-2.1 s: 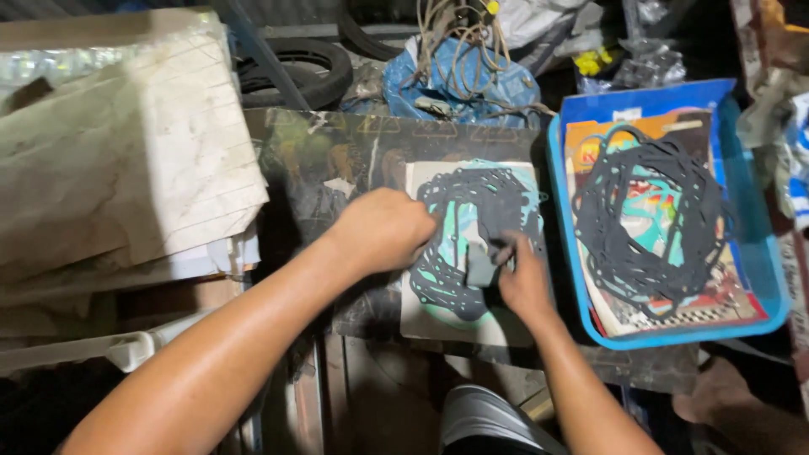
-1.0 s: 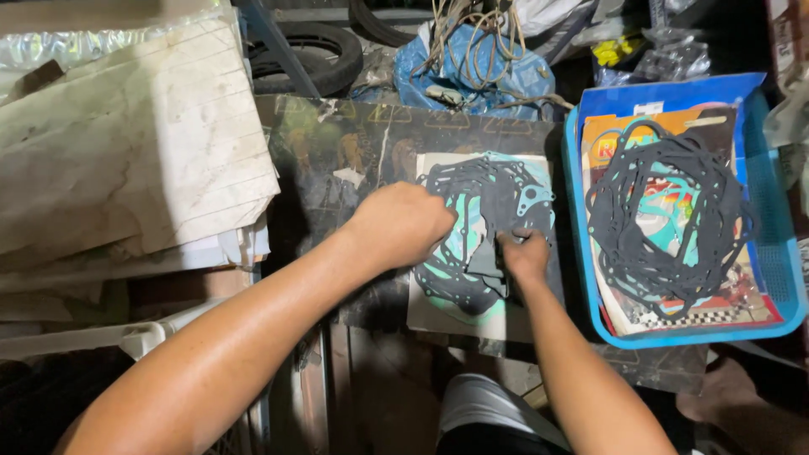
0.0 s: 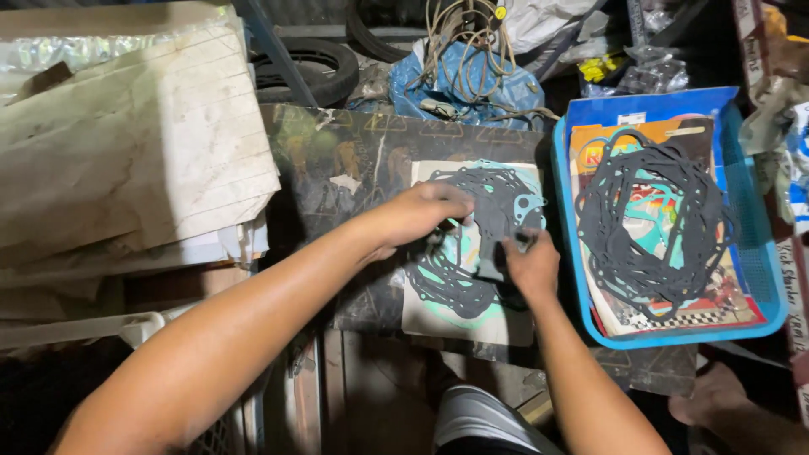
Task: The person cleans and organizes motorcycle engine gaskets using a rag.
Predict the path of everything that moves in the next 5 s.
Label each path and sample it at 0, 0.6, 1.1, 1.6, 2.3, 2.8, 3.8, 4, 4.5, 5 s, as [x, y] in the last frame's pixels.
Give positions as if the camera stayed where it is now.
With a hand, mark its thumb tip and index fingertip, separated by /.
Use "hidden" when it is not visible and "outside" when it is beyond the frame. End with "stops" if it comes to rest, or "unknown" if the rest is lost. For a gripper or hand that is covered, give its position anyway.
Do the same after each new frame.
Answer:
grey rag: [496, 258] [494, 280] [495, 257] [495, 231] [501, 223] [475, 239] [508, 211] [479, 245] [492, 202] [525, 191]
black engine gasket: [473, 234] [475, 239] [478, 206] [487, 207] [494, 208] [478, 224] [486, 226] [479, 229] [482, 228] [453, 235]
left hand: [470, 207]/[474, 209] [474, 202]/[461, 184] [475, 197]/[480, 191] [488, 215]/[500, 180] [455, 166]/[468, 170] [443, 230]/[471, 212] [450, 220]/[456, 211] [454, 230]/[456, 219] [446, 229]/[449, 218] [458, 212]/[442, 208]
right hand: [506, 240]/[527, 234] [501, 247]/[506, 255] [554, 219]/[533, 216] [511, 227]/[513, 178] [520, 226]/[537, 180] [488, 228]/[490, 208] [524, 218]/[536, 192] [483, 234]/[488, 215] [507, 226]/[505, 202] [552, 218]/[543, 225]

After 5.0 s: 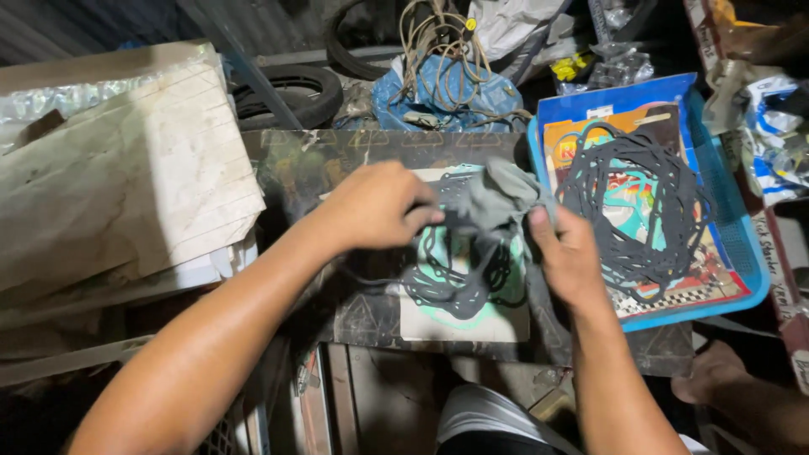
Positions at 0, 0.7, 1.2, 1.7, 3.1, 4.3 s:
grey rag: [502, 195] [489, 203] [493, 216] [511, 209] [480, 225] [540, 225]
black engine gasket: [436, 240] [457, 241] [457, 232] [464, 230] [467, 241] [478, 230]
left hand: [436, 218]/[422, 215] [412, 238]/[414, 231] [417, 230]/[420, 218] [424, 238]/[431, 229] [452, 236]/[448, 228] [447, 220]/[443, 213]
right hand: [529, 218]/[522, 225] [488, 234]/[491, 217] [490, 235]/[490, 217] [502, 234]/[501, 216] [497, 243]/[488, 223] [546, 239]/[533, 217]

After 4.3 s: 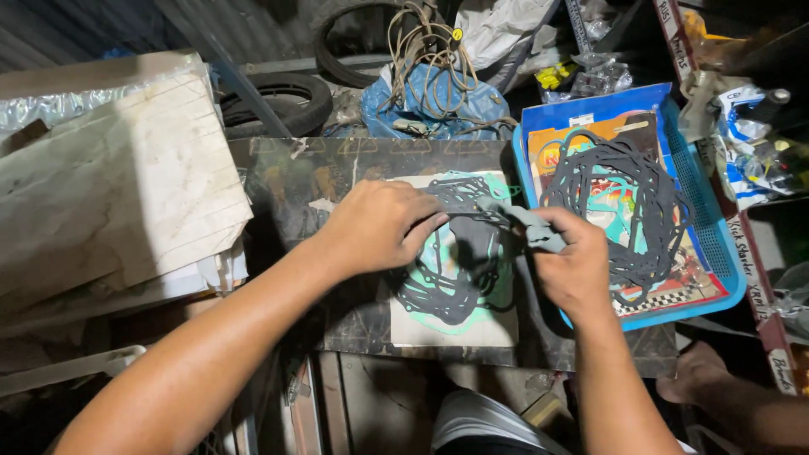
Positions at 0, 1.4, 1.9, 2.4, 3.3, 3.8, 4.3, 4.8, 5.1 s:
grey rag: [531, 227] [482, 246] [516, 241] [488, 253] [478, 250] [469, 260] [468, 255] [512, 243] [518, 227]
black engine gasket: [470, 234] [466, 236] [467, 231] [465, 250] [471, 242] [454, 262] [454, 257] [472, 253] [473, 254]
left hand: [439, 224]/[435, 217] [456, 231]/[446, 222] [447, 212]/[434, 206] [464, 247]/[457, 244] [460, 232]/[457, 225] [459, 234]/[446, 229] [437, 248]/[428, 240] [444, 233]/[421, 230] [449, 233]/[430, 228]
right hand: [537, 242]/[524, 220] [483, 232]/[489, 221] [527, 229]/[531, 220] [489, 243]/[493, 232] [493, 236]/[495, 223] [484, 247]/[490, 235] [475, 248]/[474, 234] [533, 230]/[539, 216] [528, 245]/[530, 218]

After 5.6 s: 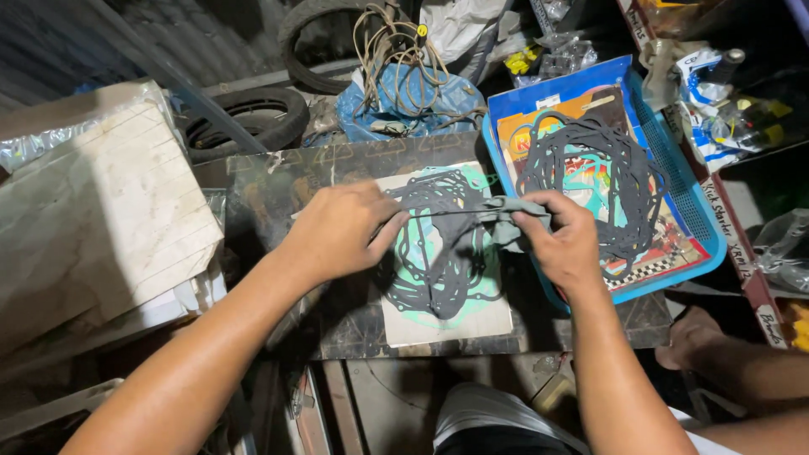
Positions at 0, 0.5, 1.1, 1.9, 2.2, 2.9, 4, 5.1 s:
grey rag: [509, 220] [460, 241] [470, 237] [493, 226] [456, 253] [621, 235] [457, 287] [473, 286]
black engine gasket: [445, 240] [429, 244] [432, 231] [435, 226] [433, 248] [565, 200] [586, 183] [586, 183]
left hand: [402, 224]/[393, 219] [408, 239]/[419, 232] [417, 216]/[418, 212] [407, 197]/[402, 189] [425, 248]/[425, 245] [609, 209]/[597, 191] [418, 309]/[411, 312] [460, 264]/[454, 262]
right hand: [516, 217]/[519, 205] [466, 236]/[468, 222] [470, 228]/[474, 215] [500, 213]/[499, 202] [466, 250]/[473, 238] [631, 222]/[631, 185] [447, 267]/[446, 259] [472, 262]/[463, 256]

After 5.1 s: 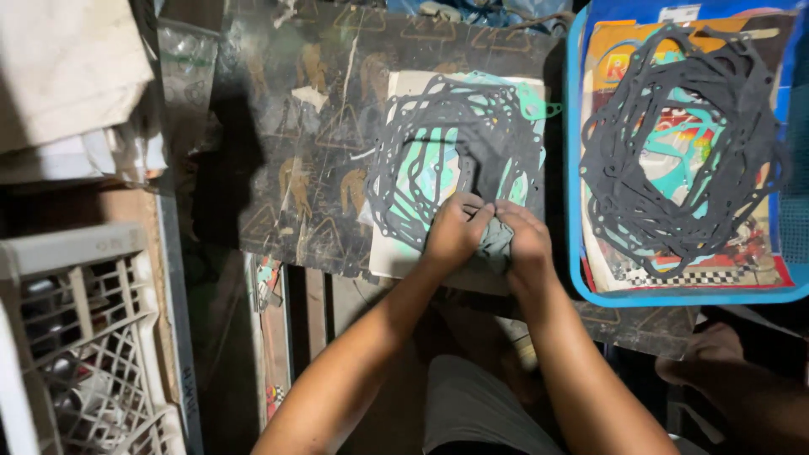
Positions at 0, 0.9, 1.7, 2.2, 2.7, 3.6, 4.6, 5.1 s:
grey rag: [496, 239] [574, 177] [516, 229] [575, 169] [471, 193] [581, 195] [611, 209] [478, 181]
black engine gasket: [455, 177] [493, 203] [475, 200] [477, 190] [454, 193] [475, 191] [468, 187] [457, 191]
left hand: [490, 210]/[483, 205] [488, 181]/[480, 166] [465, 191]/[457, 188] [450, 187]/[433, 184] [438, 189]/[432, 178] [442, 169]/[426, 165] [435, 167]/[427, 163] [439, 184]/[430, 177]
right hand: [505, 212]/[496, 202] [583, 192]/[619, 102] [536, 208]/[540, 194] [620, 178]/[622, 145] [453, 201]/[479, 141] [617, 189]/[627, 148] [613, 196]/[609, 191] [467, 192]/[481, 167]

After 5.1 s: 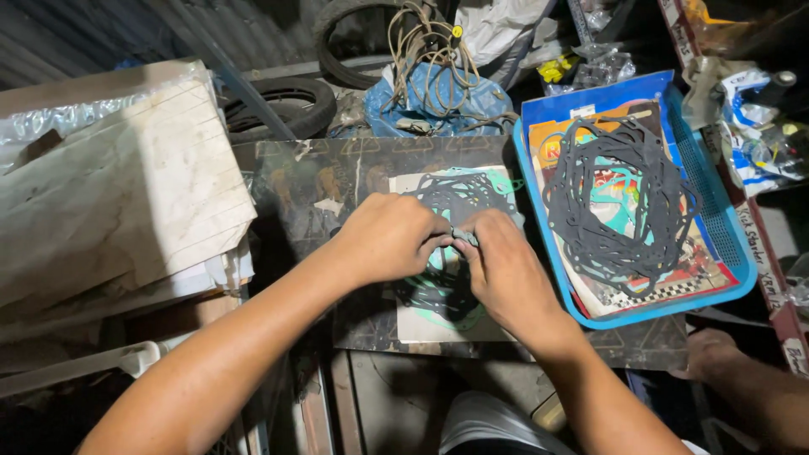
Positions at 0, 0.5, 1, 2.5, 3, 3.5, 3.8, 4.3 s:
grey rag: [465, 238] [507, 245] [536, 231] [504, 228] [508, 227] [564, 230] [515, 244] [479, 231]
black engine gasket: [453, 246] [464, 255] [435, 254] [435, 240] [441, 239] [442, 225] [455, 230] [457, 243]
left hand: [440, 244]/[432, 241] [440, 245]/[432, 242] [432, 213]/[411, 220] [440, 198]/[429, 188] [448, 213]/[432, 206] [420, 177]/[411, 174] [434, 183]/[427, 184] [452, 234]/[449, 224]
right hand: [459, 246]/[465, 228] [500, 256]/[506, 241] [536, 223]/[521, 207] [486, 229]/[488, 223] [493, 231]/[497, 218] [561, 218]/[560, 212] [517, 215]/[515, 211] [474, 240]/[478, 229]

